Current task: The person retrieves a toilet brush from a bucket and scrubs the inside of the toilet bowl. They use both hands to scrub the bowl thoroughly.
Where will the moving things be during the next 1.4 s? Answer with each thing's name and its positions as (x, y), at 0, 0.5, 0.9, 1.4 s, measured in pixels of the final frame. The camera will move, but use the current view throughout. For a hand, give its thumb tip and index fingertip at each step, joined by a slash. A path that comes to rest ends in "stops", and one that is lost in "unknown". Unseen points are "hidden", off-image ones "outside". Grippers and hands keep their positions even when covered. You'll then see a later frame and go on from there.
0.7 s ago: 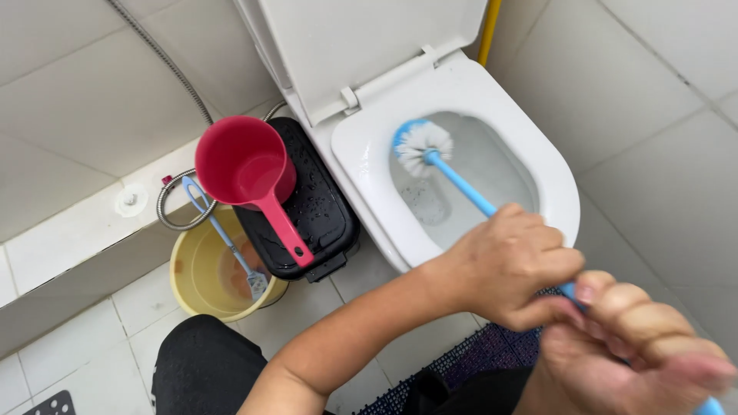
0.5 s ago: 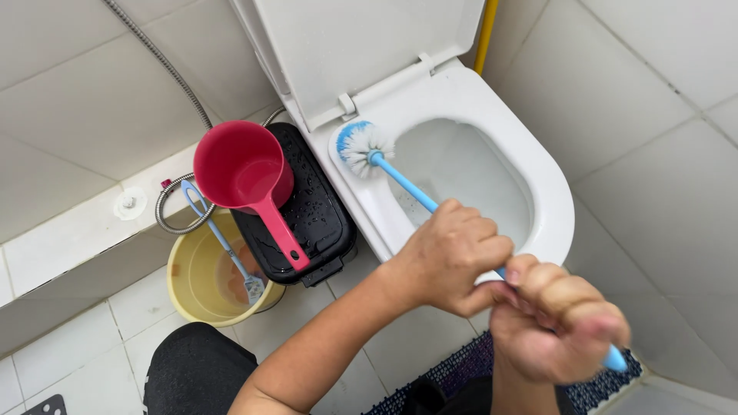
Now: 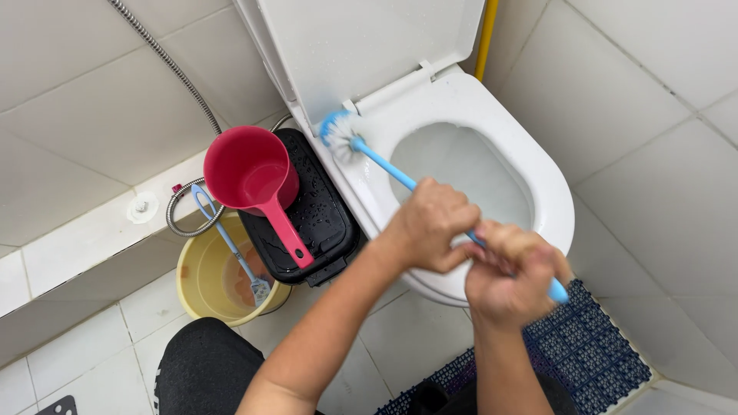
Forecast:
blue toilet brush with white bristles: (429, 202) (460, 182) (479, 177) (513, 154)
left hand: (490, 255)/(467, 232) (510, 242)/(492, 214) (514, 239)/(497, 216) (546, 221)/(536, 194)
right hand: (543, 245)/(514, 273) (592, 254)/(546, 270) (588, 249)/(544, 258) (621, 227)/(574, 235)

